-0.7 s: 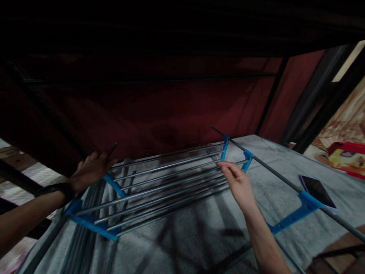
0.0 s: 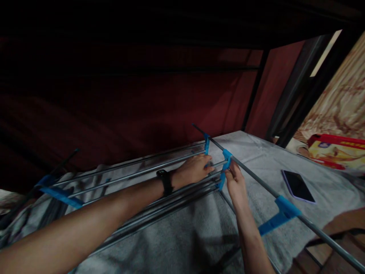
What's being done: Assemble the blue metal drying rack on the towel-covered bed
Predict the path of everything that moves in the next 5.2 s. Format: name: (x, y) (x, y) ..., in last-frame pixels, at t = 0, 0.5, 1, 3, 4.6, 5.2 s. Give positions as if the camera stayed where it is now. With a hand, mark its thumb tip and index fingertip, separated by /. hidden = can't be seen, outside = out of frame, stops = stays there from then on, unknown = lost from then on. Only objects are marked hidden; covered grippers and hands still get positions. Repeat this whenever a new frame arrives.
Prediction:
metal drying rack with blue connectors: (160, 196) (164, 196) (165, 196) (168, 197) (166, 193) (167, 193)
left hand: (213, 169)/(214, 162) (223, 165)/(222, 167) (223, 163)/(220, 168) (228, 163)/(222, 166) (202, 145)/(201, 148) (204, 144)/(201, 148)

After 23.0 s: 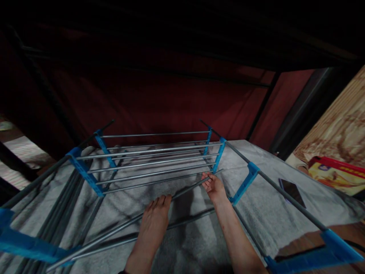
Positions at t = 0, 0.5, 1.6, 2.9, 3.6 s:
metal drying rack with blue connectors: (161, 169) (161, 169) (161, 169) (169, 173) (171, 172)
long gray metal rod: (163, 203) (164, 207) (167, 217) (176, 206) (177, 201)
left hand: (160, 208)/(170, 198) (164, 210)/(173, 204) (177, 214)/(180, 210) (188, 207)/(190, 199) (189, 202)/(192, 192)
right hand: (208, 176)/(209, 174) (207, 180)/(208, 177) (216, 180)/(217, 178) (245, 185)/(254, 175) (247, 183)/(252, 174)

